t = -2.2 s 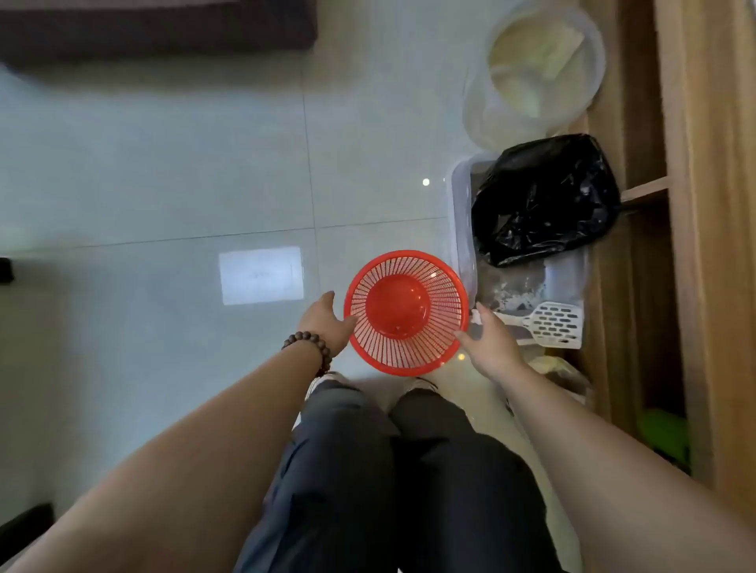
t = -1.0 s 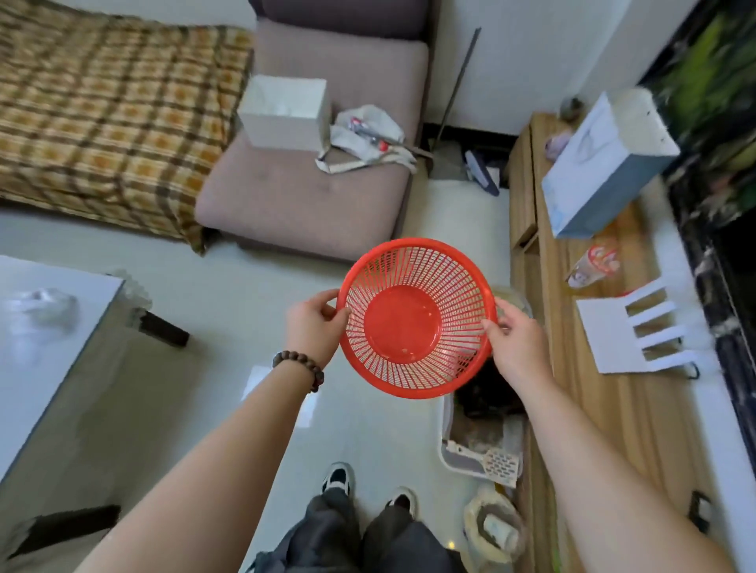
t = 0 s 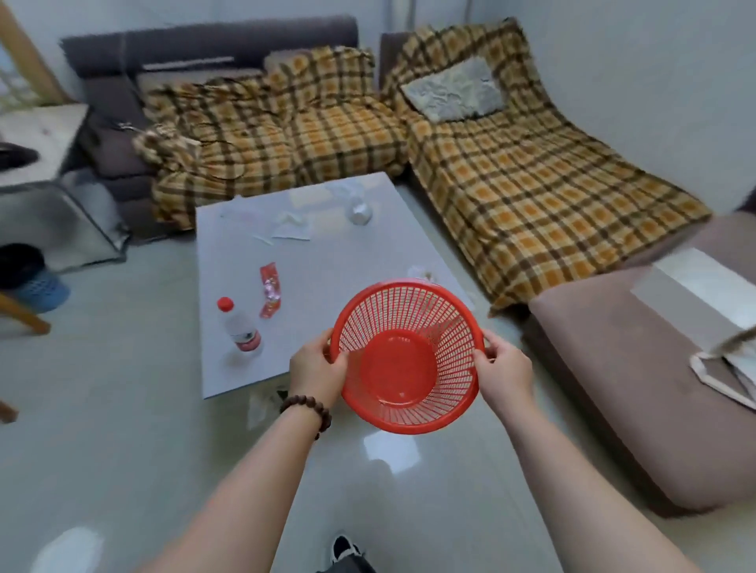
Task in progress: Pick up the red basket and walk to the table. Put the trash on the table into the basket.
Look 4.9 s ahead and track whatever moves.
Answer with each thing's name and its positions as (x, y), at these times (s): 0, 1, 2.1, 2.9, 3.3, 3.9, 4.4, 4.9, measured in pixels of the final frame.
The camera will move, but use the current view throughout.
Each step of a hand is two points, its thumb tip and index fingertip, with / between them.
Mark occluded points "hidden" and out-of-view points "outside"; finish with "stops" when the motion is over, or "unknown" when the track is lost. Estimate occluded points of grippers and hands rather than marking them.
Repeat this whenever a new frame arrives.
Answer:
red plastic basket: (406, 357) (90, 252) (130, 296) (143, 274) (165, 265) (186, 269) (234, 232) (281, 224)
plastic bottle with red cap: (240, 327) (240, 327) (160, 291) (167, 294) (191, 276) (207, 284) (275, 235) (298, 246)
red snack wrapper: (270, 289) (270, 289) (270, 289) (270, 289) (271, 284) (258, 258) (223, 257) (272, 247)
left hand: (348, 346)/(349, 332) (7, 266)/(14, 267) (68, 304)/(70, 305) (101, 284)/(98, 281) (135, 269)/(123, 267) (157, 276)/(147, 273) (197, 244)/(193, 236) (248, 230)/(244, 224)
right hand: (475, 348)/(471, 331) (203, 247)/(204, 240) (151, 268)/(151, 259) (242, 274)/(252, 264) (266, 294)/(260, 279) (257, 250)/(255, 249) (223, 247)/(218, 233) (289, 233)/(292, 214)

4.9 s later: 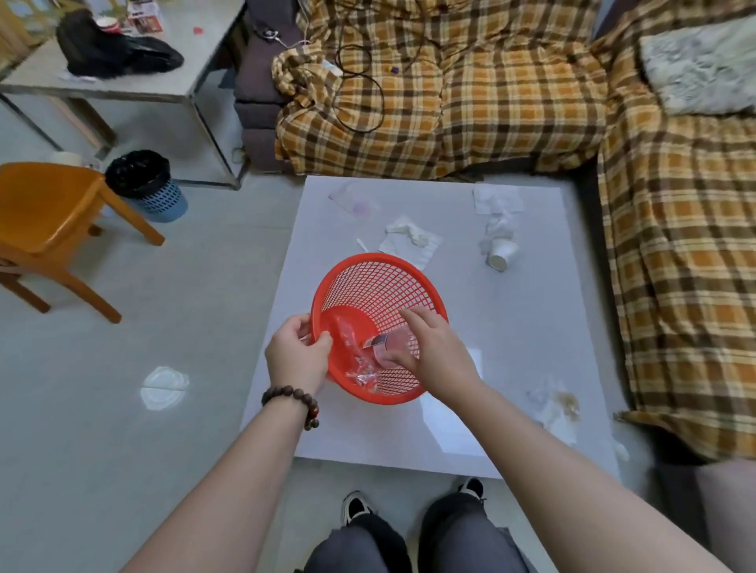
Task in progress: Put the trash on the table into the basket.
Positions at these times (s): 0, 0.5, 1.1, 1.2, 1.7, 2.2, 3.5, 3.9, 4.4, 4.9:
red plastic basket: (378, 327) (460, 350) (482, 373) (484, 372) (534, 375) (573, 382) outside (647, 195) (540, 157) (552, 206)
plastic bottle with red cap: (393, 348) (494, 356) (509, 377) (512, 376) (564, 392) (654, 394) outside (698, 193) (570, 143) (548, 195)
red snack wrapper: (354, 352) (448, 369) (476, 393) (476, 394) (523, 415) (550, 435) outside (667, 234) (569, 184) (588, 207)
crumpled tissue and plastic film: (553, 411) (553, 411) (549, 413) (557, 400) (557, 353) (501, 371) (752, 275) (637, 211) (539, 172) (566, 218)
left hand: (326, 330)/(323, 319) (422, 362)/(417, 349) (454, 389)/(439, 377) (454, 388)/(444, 376) (488, 384)/(486, 376) (512, 390)/(510, 378) (735, 275)/(732, 264) (622, 213)/(632, 203) (534, 183)/(537, 174) (597, 197)/(585, 215)
right hand: (384, 350)/(401, 305) (555, 417)/(561, 378) (579, 408)/(578, 411) (583, 393)/(584, 402) (597, 343)/(590, 341) (521, 377)/(511, 338) outside (679, 201)/(662, 176) (563, 145)/(539, 133) (532, 196)/(505, 194)

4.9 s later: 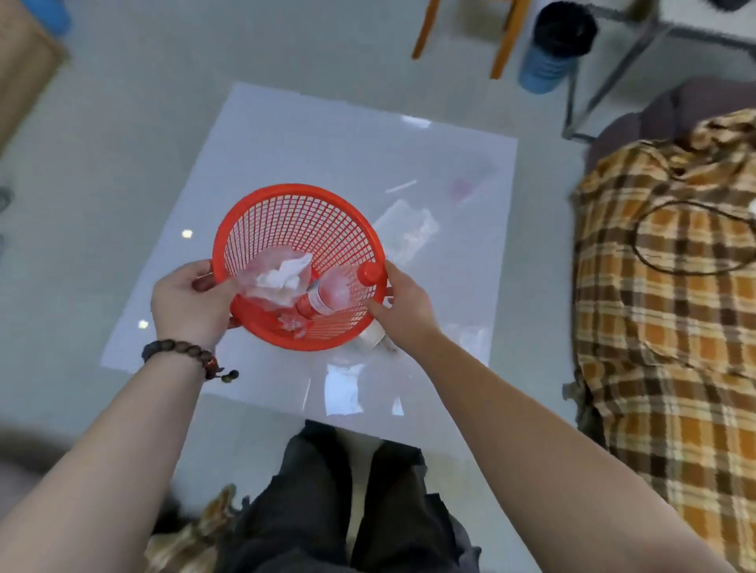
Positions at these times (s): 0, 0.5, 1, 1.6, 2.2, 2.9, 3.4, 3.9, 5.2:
red plastic basket: (299, 267) (211, 339) (225, 343) (268, 328) (272, 330) (342, 299) (355, 309) (431, 317) (471, 282)
plastic bottle with red cap: (337, 289) (256, 344) (260, 347) (327, 338) (305, 341) (374, 316) (381, 330) (494, 343) (499, 266)
red snack wrapper: (293, 323) (217, 384) (219, 392) hidden hidden hidden hidden hidden hidden
crumpled tissue and plastic film: (275, 278) (193, 347) (198, 353) (218, 341) (240, 327) (328, 287) (329, 295) hidden hidden
white paper cup with plastic wrap: (372, 336) (372, 336) (324, 305) (234, 346) (243, 362) (326, 317) (326, 327) hidden (474, 315)
flat white tissue: (470, 343) (470, 343) (470, 343) (470, 343) (470, 343) (452, 351) (435, 296) (387, 310) (476, 289)
left hand: (247, 270)/(240, 263) (154, 356)/(142, 358) (166, 370)/(160, 363) (201, 358)/(193, 351) (212, 358)/(204, 346) (295, 310)/(293, 301) (302, 317)/(300, 302) (373, 303)/(369, 303) (446, 332)/(434, 328)
right hand: (363, 296)/(372, 261) (347, 346)/(355, 304) (314, 325)/(324, 267) (229, 374)/(219, 307) (363, 331)/(371, 293) (465, 364)/(455, 348) (442, 297)/(437, 283) (397, 322)/(400, 284) (497, 246)/(477, 232)

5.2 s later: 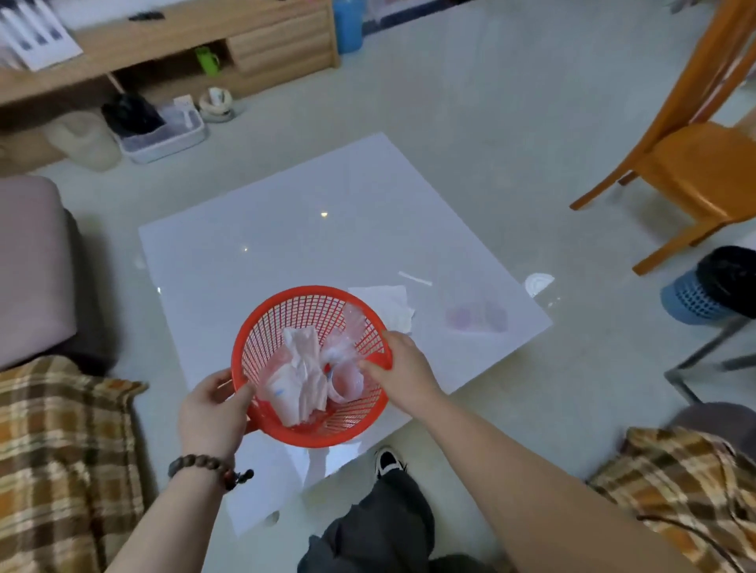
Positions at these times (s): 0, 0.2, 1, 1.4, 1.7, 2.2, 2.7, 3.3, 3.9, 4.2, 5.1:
red plastic basket: (312, 366) (320, 349) (343, 364) (325, 369) (331, 361) (352, 314) (353, 288) (337, 286) (366, 277) (393, 269) (394, 331)
plastic bottle with red cap: (350, 378) (357, 357) (376, 349) (357, 351) (362, 347) hidden hidden (371, 275) (400, 267) (424, 270) (431, 322)
white paper cup with plastic wrap: (283, 390) (294, 378) hidden hidden hidden hidden hidden hidden hidden hidden hidden
flat white tissue: (302, 372) (309, 350) (340, 367) (321, 374) (327, 367) (348, 316) (326, 279) (310, 274) (337, 260) hidden hidden
white napkin with crumpled wad: (386, 307) (386, 307) (386, 307) (386, 307) (385, 320) (352, 280) (349, 295) (336, 288) (360, 281) (385, 275) (388, 337)
small white stick: (415, 279) (415, 279) (415, 279) (415, 279) (415, 279) (415, 279) (415, 279) (407, 274) (369, 239) (385, 253) hidden
clear pinkish plastic container: (476, 318) (476, 318) (476, 318) (476, 318) (476, 318) (476, 318) (476, 318) (476, 318) (476, 318) (473, 316) (462, 311)
left hand: (250, 381)/(245, 368) (264, 374)/(258, 363) (311, 407)/(300, 403) (298, 417)/(287, 407) (302, 405)/(288, 398) (322, 345)/(307, 346) (324, 314)/(314, 316) (311, 313)/(305, 301) (336, 303)/(328, 297) (358, 291)/(347, 291) (364, 354)/(347, 355)
right hand: (360, 360)/(367, 339) (363, 338)/(368, 318) (371, 304)/(359, 299) (391, 324)/(374, 305) (397, 306)/(389, 310) (376, 273)/(359, 266) (367, 277)/(352, 258) (416, 276)/(412, 272) (386, 238)/(380, 235) (391, 250)/(385, 249) (476, 313)/(472, 292)

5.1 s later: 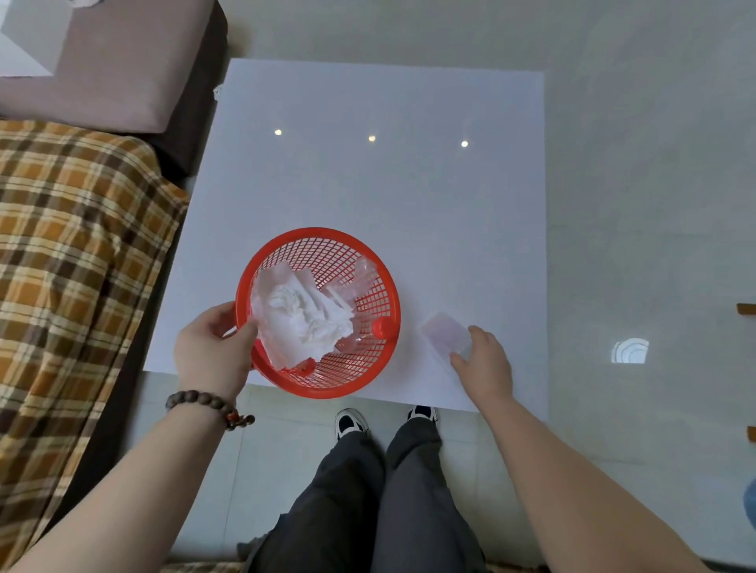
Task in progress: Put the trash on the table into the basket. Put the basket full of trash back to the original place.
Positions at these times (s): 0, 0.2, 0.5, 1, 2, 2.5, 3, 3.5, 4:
red plastic basket: (318, 312) (321, 307) (342, 297) (344, 284) (30, 387) outside outside outside outside
plastic bottle with red cap: (366, 331) (369, 327) (385, 323) (371, 337) (94, 381) outside outside outside outside
white napkin with crumpled wad: (300, 314) (303, 310) (323, 307) (308, 310) (24, 433) outside outside outside outside
clear pinkish plastic container: (449, 337) (455, 282) (344, 242) (325, 255) (21, 377) outside outside outside outside
left hand: (257, 315)/(250, 302) (259, 308)/(251, 294) (273, 294)/(269, 280) (259, 279)/(253, 262) outside outside outside outside outside
right hand: (454, 351)/(472, 327) (455, 301)/(481, 265) (374, 274)/(373, 208) (339, 296)/(348, 216) (104, 304)/(98, 308) outside outside (10, 18)/(4, 18) outside

